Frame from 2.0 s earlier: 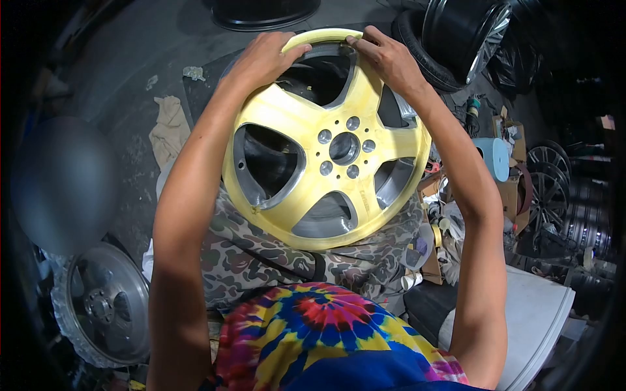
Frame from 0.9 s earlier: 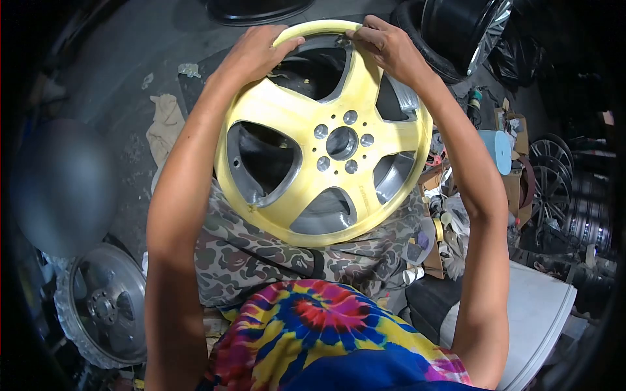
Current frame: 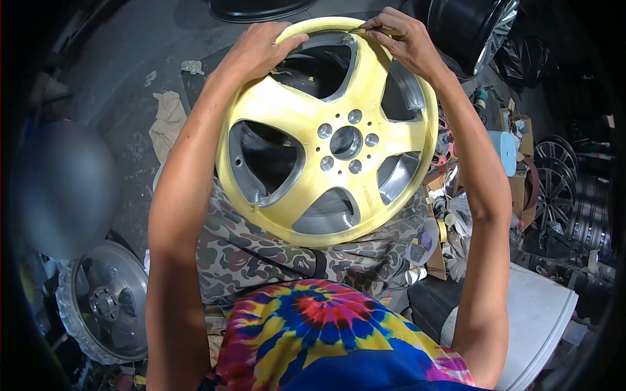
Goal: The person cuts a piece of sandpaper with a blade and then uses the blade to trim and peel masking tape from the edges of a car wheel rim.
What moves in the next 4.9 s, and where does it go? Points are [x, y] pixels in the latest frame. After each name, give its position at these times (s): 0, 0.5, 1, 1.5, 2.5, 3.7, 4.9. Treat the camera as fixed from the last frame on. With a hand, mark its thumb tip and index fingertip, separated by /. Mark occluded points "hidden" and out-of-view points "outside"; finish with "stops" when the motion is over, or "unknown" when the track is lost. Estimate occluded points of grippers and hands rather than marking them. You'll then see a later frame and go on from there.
yellow utility knife: [376, 31] [373, 35] [381, 34] [386, 39] [382, 40] [382, 42] [390, 55]
left hand: [305, 37]/[292, 35] [305, 37]/[292, 36] [307, 38]/[293, 36] [341, 29]/[328, 9] [323, 20]/[313, 17] [321, 25]/[313, 19] [359, 43]/[353, 35]
right hand: [371, 35]/[365, 27] [368, 37]/[370, 30] [373, 34]/[370, 26] [373, 38]/[372, 32] [374, 39]/[372, 30] [377, 42]/[376, 35] [385, 53]/[387, 41]

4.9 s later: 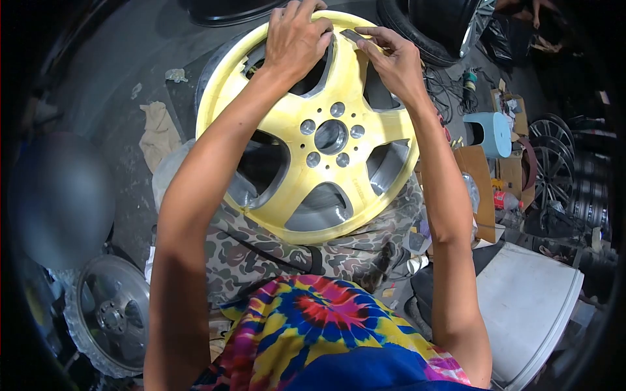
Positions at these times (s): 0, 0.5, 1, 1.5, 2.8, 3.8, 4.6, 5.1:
yellow utility knife: [366, 43] [362, 45] [357, 48] [364, 47] [350, 60] [339, 99] [338, 105] [341, 107]
strip of yellow masking tape: hidden hidden hidden hidden [331, 49] [330, 39] [298, 41] [304, 55]
left hand: [332, 35]/[326, 27] [324, 33]/[316, 24] [326, 39]/[327, 26] [331, 38]/[323, 31] [326, 36]/[323, 22] [313, 25]/[307, 20] [313, 14]/[301, 13] [315, 34]/[309, 30]
right hand: [361, 42]/[362, 30] [358, 46]/[357, 35] [352, 49]/[349, 40] [359, 48]/[356, 36] [345, 63]/[343, 52] [340, 98]/[341, 88] [339, 105]/[342, 93] [330, 102]/[333, 92]

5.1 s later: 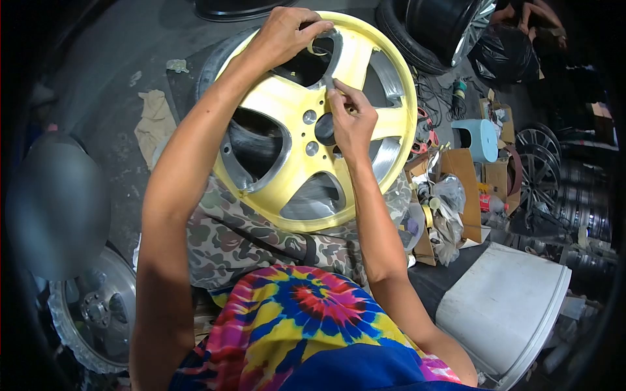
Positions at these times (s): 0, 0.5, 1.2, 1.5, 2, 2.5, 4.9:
five-spoke wheel rim masked with yellow tape: [329, 128] [329, 129] [331, 129] [330, 128] [331, 128] [329, 127] [310, 75]
yellow utility knife: [342, 99] [328, 100] [347, 126] [363, 173] [372, 190] [363, 204] [406, 155]
strip of yellow masking tape: [313, 48] hidden hidden hidden [297, 68] [301, 66] hidden
left hand: [326, 29]/[320, 25] [323, 46]/[319, 41] [353, 43]/[343, 33] [356, 32]/[347, 25] [309, 58]/[300, 58] [290, 66]/[284, 60] [231, 13]/[215, 19]
right hand: [333, 94]/[336, 85] [326, 96]/[328, 91] [351, 114]/[352, 113] [369, 164]/[368, 160] [377, 185]/[377, 177] [367, 197]/[365, 189] [399, 134]/[399, 138]

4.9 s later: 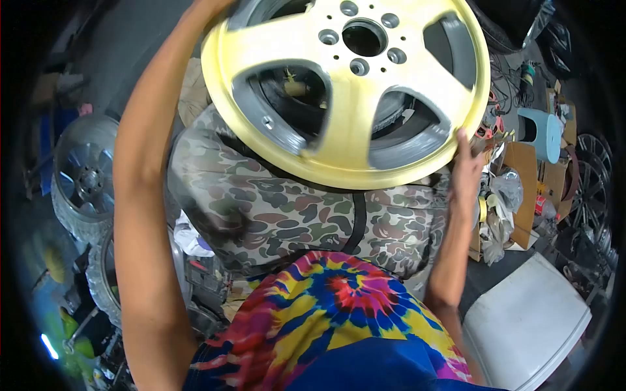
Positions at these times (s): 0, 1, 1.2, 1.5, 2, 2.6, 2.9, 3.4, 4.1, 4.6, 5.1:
five-spoke wheel rim masked with yellow tape: [364, 39] [402, 79] [407, 88] [408, 85] [406, 86] [405, 85] [409, 90] stops
yellow utility knife: [472, 147] [491, 110] [461, 130] [330, 186] [318, 178] [316, 175] [349, 155] [348, 164] [321, 179] [326, 180] [331, 182]
left hand: outside [282, 87]/[255, 105] [287, 20]/[266, 23] outside outside outside [347, 27]/[345, 16] [346, 132]/[337, 123] [349, 103]/[334, 94] [338, 122]/[328, 115] [303, 147]/[306, 142]
right hand: [468, 122]/[466, 124] [490, 102]/[494, 103] [461, 134]/[457, 131] [334, 196]/[333, 180] [314, 180]/[315, 165] [314, 177]/[315, 166] [349, 164]/[346, 158] [348, 177]/[350, 166] [319, 184]/[320, 174] [317, 179]/[322, 175] [325, 188]/[327, 173]

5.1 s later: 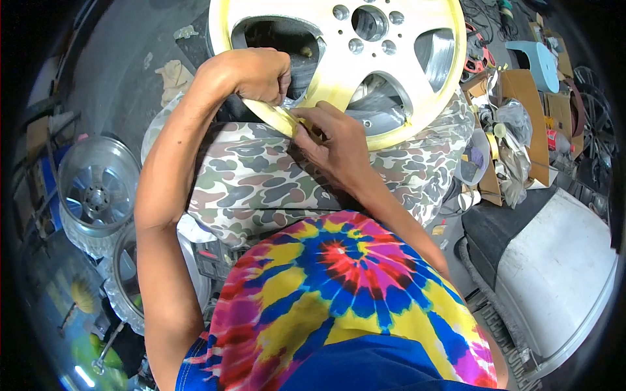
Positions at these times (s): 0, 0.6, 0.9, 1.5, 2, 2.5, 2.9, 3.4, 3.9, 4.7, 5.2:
yellow utility knife: [304, 124] [295, 121] [292, 120] [297, 122] [295, 123] [329, 115] [319, 128] [301, 129] [300, 127] [299, 106] [296, 117]
left hand: [271, 99]/[275, 95] [270, 97]/[273, 97] [270, 98]/[273, 96] [273, 99]/[271, 96] [273, 99]/[270, 95] [283, 107]/[278, 94] [275, 108]/[277, 91] [277, 105]/[271, 101] [294, 93]/[283, 89] [295, 77]/[279, 76] [295, 78]/[277, 76]
right hand: [298, 131]/[298, 116] [294, 127]/[294, 113] [290, 126]/[290, 112] [296, 132]/[295, 116] [292, 130]/[293, 118] [329, 123]/[329, 111] [315, 131]/[314, 120] [305, 140]/[303, 119] [300, 131]/[299, 117] [296, 107]/[293, 95] [294, 121]/[291, 112]

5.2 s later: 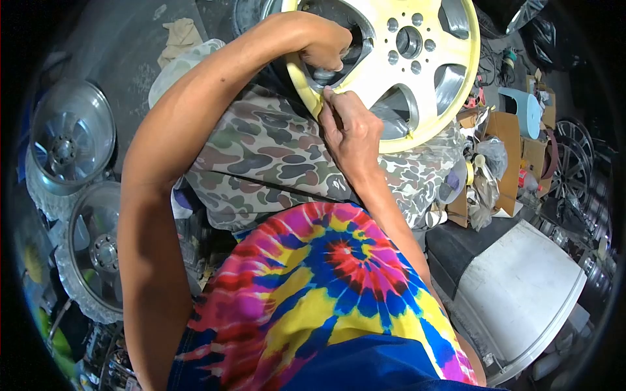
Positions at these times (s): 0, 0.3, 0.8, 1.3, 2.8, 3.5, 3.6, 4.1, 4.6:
yellow utility knife: [331, 102] [345, 92] [334, 97] [347, 117] [346, 113] [343, 115] [342, 116] [342, 112] [348, 113]
left hand: [335, 66]/[317, 59] [325, 61]/[314, 57] [321, 63]/[315, 60] [316, 89]/[317, 80] [309, 82]/[314, 77] [321, 87]/[323, 81] stops
right hand: [327, 105]/[328, 96] [338, 93]/[341, 83] [333, 99]/[332, 88] [348, 120]/[347, 109] [346, 116]/[349, 104] [340, 118]/[344, 108] [340, 118]/[343, 108] [337, 115]/[341, 102] [344, 116]/[347, 105]

